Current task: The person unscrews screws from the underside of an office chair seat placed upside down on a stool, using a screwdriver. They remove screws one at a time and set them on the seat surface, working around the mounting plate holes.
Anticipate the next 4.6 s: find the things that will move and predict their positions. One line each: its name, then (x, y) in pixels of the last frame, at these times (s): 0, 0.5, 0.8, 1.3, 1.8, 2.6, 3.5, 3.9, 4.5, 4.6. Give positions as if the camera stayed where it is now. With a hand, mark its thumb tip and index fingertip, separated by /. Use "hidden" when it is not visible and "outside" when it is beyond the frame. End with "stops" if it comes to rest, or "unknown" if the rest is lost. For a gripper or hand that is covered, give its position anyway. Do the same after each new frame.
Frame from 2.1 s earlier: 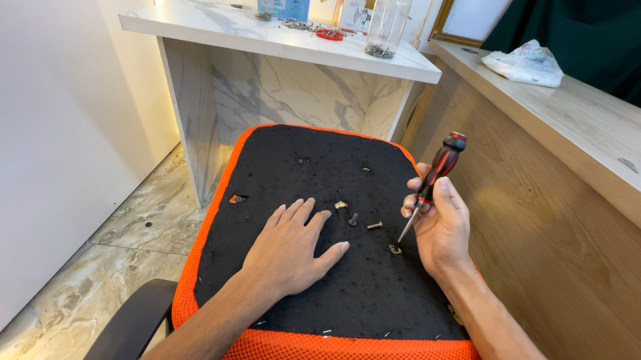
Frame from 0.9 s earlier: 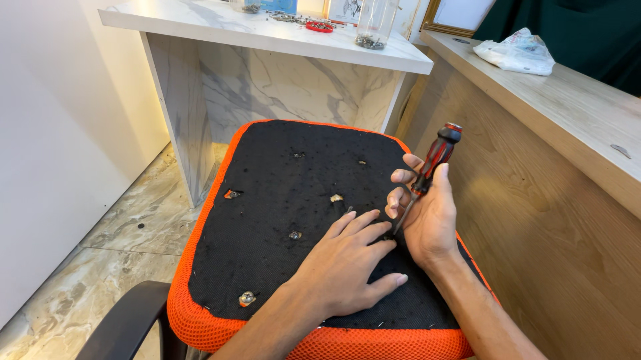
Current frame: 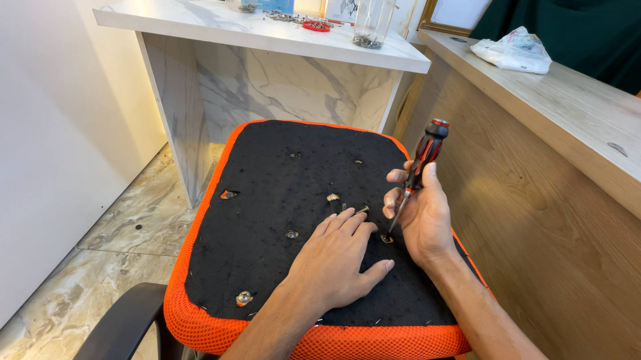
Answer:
left hand: (388, 266)/(368, 227) (389, 266)/(370, 230) (389, 266)/(369, 230) (389, 266)/(369, 230) (389, 265)/(370, 230) (389, 267)/(372, 229) (393, 267)/(383, 234) stops
right hand: (437, 167)/(407, 167) (441, 169)/(405, 164) (432, 164)/(413, 167) (445, 162)/(413, 165) (438, 163)/(416, 165) (414, 167)/(399, 162) (434, 162)/(408, 161) (437, 164)/(413, 157) (427, 162)/(409, 163) (438, 164)/(404, 159)

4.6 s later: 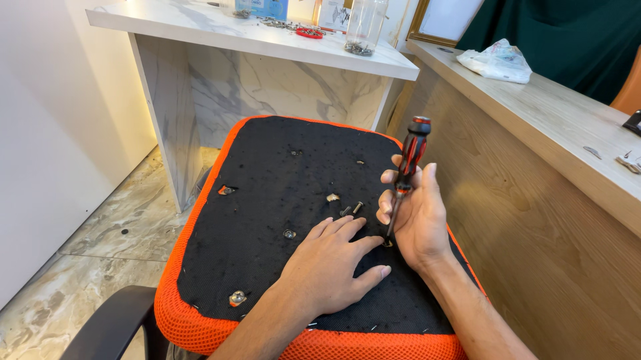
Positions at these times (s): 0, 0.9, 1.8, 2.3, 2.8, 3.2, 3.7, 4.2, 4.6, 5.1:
red and black screwdriver: (405, 176) (413, 174) (419, 180) (419, 179) (421, 183) (416, 180) (426, 185) (425, 183) (419, 181) (426, 187)
left hand: (385, 272)/(377, 240) (384, 268)/(375, 238) (382, 267)/(373, 238) (382, 267)/(373, 238) (382, 268)/(372, 238) (382, 268)/(373, 238) (382, 269)/(373, 240) (382, 269)/(375, 238) (382, 269)/(373, 238) (381, 269)/(360, 215)
right hand: (429, 169)/(397, 164) (426, 162)/(409, 165) (444, 168)/(406, 169) (441, 172)/(403, 166) (436, 179)/(409, 165) (421, 176)/(404, 174) (429, 180)/(407, 169) (439, 179)/(409, 170) (416, 176)/(403, 178) (422, 176)/(408, 177)

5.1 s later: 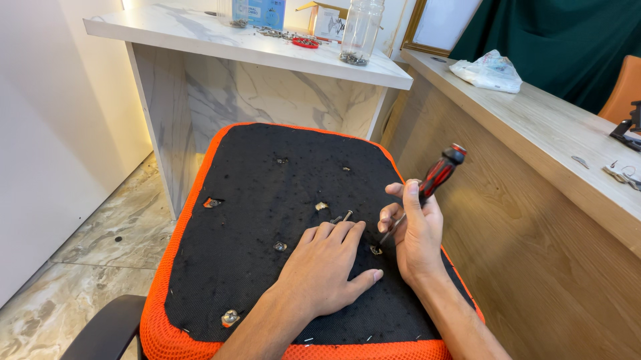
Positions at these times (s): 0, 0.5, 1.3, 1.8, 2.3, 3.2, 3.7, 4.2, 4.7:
red and black screwdriver: (421, 195) (425, 197) (417, 192) (427, 199) (411, 190) (417, 196) (409, 190) (424, 196) (407, 187)
left hand: (377, 277)/(356, 223) (376, 280)/(356, 234) (378, 276)/(358, 234) (377, 276)/(357, 237) (376, 276)/(358, 237) (377, 276)/(370, 247) (377, 276)/(372, 246) (377, 275)/(372, 246) (376, 274)/(361, 230)
right hand: (417, 184)/(403, 185) (425, 186)/(417, 176) (423, 184)/(412, 182) (427, 185)/(415, 184) (421, 183)/(408, 180) (421, 187)/(405, 181) (429, 182)/(404, 179) (430, 183)/(413, 175) (398, 185)/(394, 179)

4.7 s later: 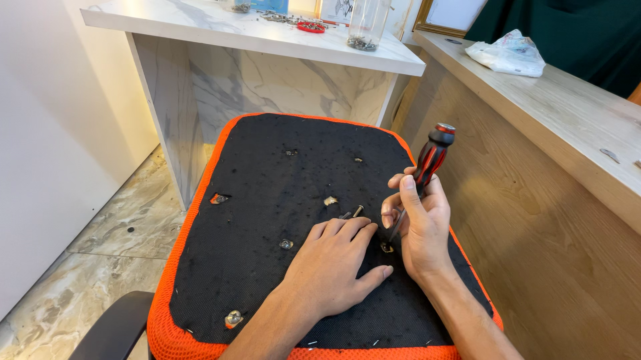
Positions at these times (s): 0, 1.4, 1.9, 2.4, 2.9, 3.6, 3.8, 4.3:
red and black screwdriver: (419, 181) (436, 190) (430, 185) (430, 186) (429, 186) (423, 185) (418, 182) (423, 182)
right hand: (409, 179)/(405, 173) (438, 181)/(422, 173) (443, 179)/(417, 172) (452, 182)/(417, 175) (456, 183)/(417, 173) (448, 176)/(412, 171) (444, 181)/(403, 173) (447, 179)/(411, 166)

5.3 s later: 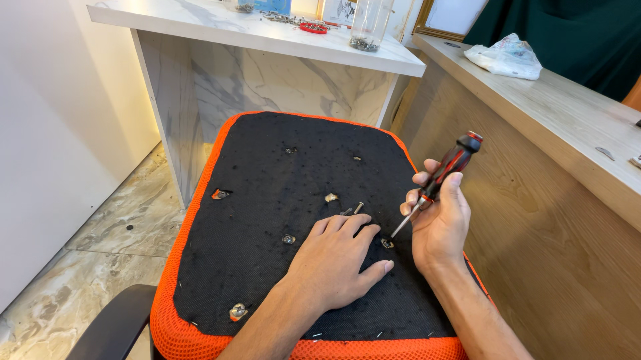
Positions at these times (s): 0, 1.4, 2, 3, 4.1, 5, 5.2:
red and black screwdriver: (434, 186) (430, 186) (429, 184) (431, 184) (423, 183) stops
right hand: (461, 175)/(431, 165) (457, 173)/(424, 162) (448, 172)/(420, 165) (451, 176)/(418, 168) (444, 177)/(414, 167) (438, 174)/(414, 163) (428, 175)/(420, 170)

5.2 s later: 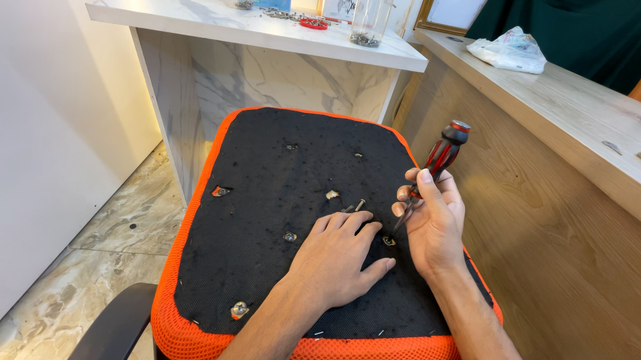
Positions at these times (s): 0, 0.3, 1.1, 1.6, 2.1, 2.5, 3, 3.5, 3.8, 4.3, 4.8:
red and black screwdriver: (426, 178) (424, 177) (431, 179) (433, 182) (428, 178) (432, 181) (442, 185) (463, 202) (461, 202) stops
left hand: (390, 266)/(373, 225) (389, 266)/(375, 225) (390, 266)/(374, 225) (389, 265)/(373, 221) (389, 266)/(375, 225) (390, 266)/(375, 226) (389, 265)/(375, 226) (388, 260)/(387, 242) (388, 256)/(384, 231) (378, 273)/(370, 234) (386, 245)/(381, 228)
right hand: (430, 172)/(422, 167) (448, 169)/(413, 161) (463, 177)/(423, 161) (460, 176)/(419, 163) (454, 173)/(417, 160) (454, 176)/(418, 165) (439, 174)/(424, 169) (484, 190)/(452, 194) (480, 190)/(447, 195) stops

